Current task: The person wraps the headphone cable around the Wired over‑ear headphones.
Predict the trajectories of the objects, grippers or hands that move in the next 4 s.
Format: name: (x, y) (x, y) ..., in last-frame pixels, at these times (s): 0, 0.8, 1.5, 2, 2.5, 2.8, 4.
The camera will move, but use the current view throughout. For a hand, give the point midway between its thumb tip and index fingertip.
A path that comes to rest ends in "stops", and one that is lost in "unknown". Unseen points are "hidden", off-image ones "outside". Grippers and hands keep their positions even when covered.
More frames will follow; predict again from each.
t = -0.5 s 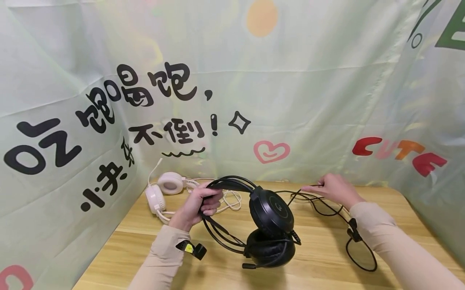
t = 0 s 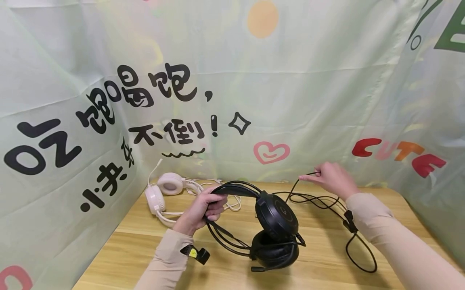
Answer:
black wired over-ear headphones: (259, 226) (260, 229) (259, 226) (260, 224) (256, 214) (255, 210) (250, 195)
left hand: (228, 200) (237, 202) (239, 201) (243, 198) (239, 192) (237, 189) (229, 178)
right hand: (316, 181) (305, 168) (298, 164) (291, 166) (293, 167) (293, 167) (285, 172)

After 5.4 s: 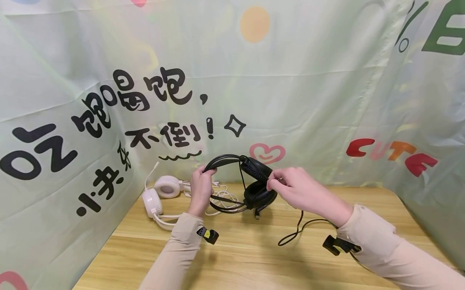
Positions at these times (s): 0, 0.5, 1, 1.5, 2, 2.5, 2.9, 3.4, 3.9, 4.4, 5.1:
black wired over-ear headphones: (243, 184) (237, 180) (237, 178) (244, 177) (250, 179) stops
right hand: (273, 187) (269, 195) (265, 204) (257, 216) (254, 223) (257, 225) (260, 227) (263, 232) (266, 233) (269, 234) (271, 236)

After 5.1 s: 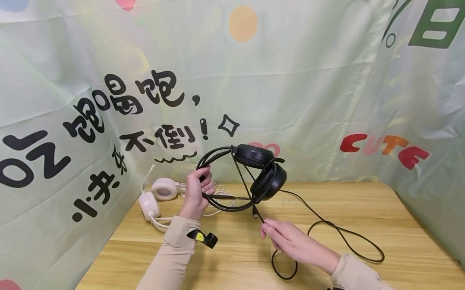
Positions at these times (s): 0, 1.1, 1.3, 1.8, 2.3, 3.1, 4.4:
black wired over-ear headphones: (243, 177) (246, 182) (246, 184) (247, 188) (248, 193) (248, 205) (245, 197)
left hand: (209, 172) (211, 176) (211, 177) (211, 180) (211, 183) (210, 192) (208, 186)
right hand: (266, 235) (270, 235) (271, 235) (274, 238) (277, 239) (278, 239) (301, 225)

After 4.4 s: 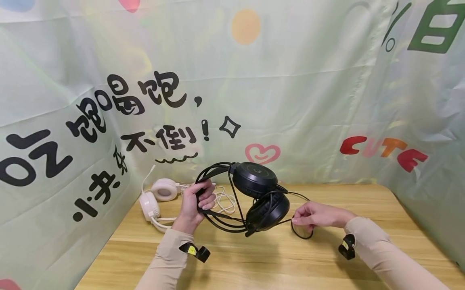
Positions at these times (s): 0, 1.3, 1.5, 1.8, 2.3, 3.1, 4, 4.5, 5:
black wired over-ear headphones: (246, 197) (252, 210) (252, 212) (251, 215) (251, 216) (253, 224) (255, 223) (251, 212) (249, 201)
left hand: (209, 187) (215, 192) (216, 193) (217, 193) (215, 194) (226, 197) (237, 195) (231, 189) (228, 183)
right hand: (301, 227) (301, 204) (300, 201) (298, 200) (304, 196) (298, 182) (287, 169) (282, 168) (278, 168)

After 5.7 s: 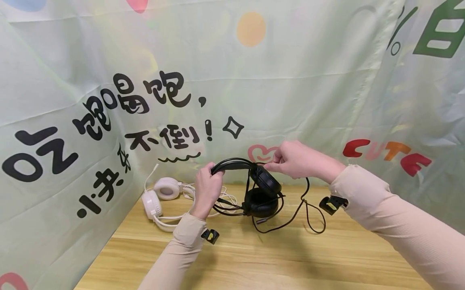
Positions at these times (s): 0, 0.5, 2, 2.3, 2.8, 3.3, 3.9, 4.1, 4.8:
black wired over-ear headphones: (248, 188) (246, 182) (244, 178) (248, 184) (249, 186) (243, 181) (228, 177) (225, 174) (209, 167)
left hand: (226, 174) (222, 170) (218, 173) (220, 180) (222, 183) (212, 183) (197, 185) (194, 184) (186, 183)
right hand: (277, 172) (270, 173) (255, 194) (254, 199) (248, 200) (244, 215) (253, 237) (255, 241) (269, 251)

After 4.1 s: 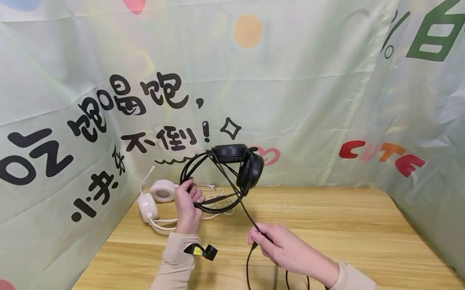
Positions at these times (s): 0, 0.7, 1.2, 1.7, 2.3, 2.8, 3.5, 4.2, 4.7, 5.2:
black wired over-ear headphones: (223, 176) (207, 168) (210, 170) (208, 169) (208, 169) (209, 169) (212, 170) (217, 173) (224, 176) (234, 185)
right hand: (254, 243) (267, 252) (275, 252) (282, 252) (291, 250) (298, 253) (307, 252) (313, 239) (315, 234) (313, 230)

